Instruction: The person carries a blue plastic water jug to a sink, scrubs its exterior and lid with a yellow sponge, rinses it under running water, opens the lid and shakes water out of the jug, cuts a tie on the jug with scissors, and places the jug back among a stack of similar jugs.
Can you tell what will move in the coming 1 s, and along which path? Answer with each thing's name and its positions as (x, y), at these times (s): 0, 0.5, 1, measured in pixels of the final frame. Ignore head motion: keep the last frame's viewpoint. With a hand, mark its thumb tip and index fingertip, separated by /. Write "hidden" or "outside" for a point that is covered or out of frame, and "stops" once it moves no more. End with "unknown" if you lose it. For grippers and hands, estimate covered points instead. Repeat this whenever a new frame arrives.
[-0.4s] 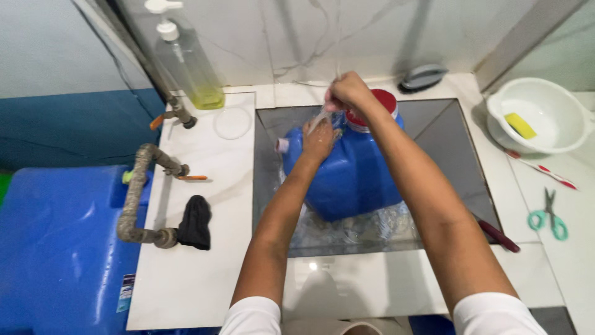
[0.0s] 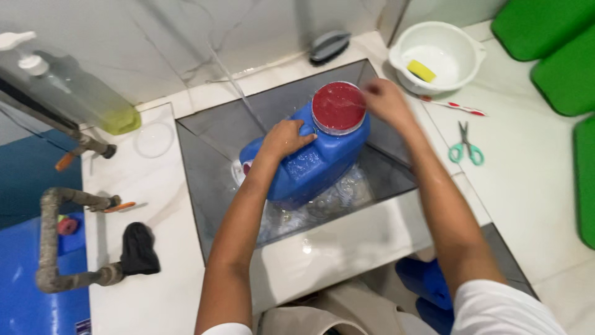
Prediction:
blue plastic water jug with red lid: (309, 149) (348, 170) (347, 173)
scissors with teal handles: (466, 147) (463, 149) (440, 165)
left hand: (316, 139)/(303, 131) (362, 178)/(351, 167) (357, 182)/(351, 169)
right hand: (364, 98)/(365, 101) (457, 154)/(471, 153) (445, 153)/(425, 175)

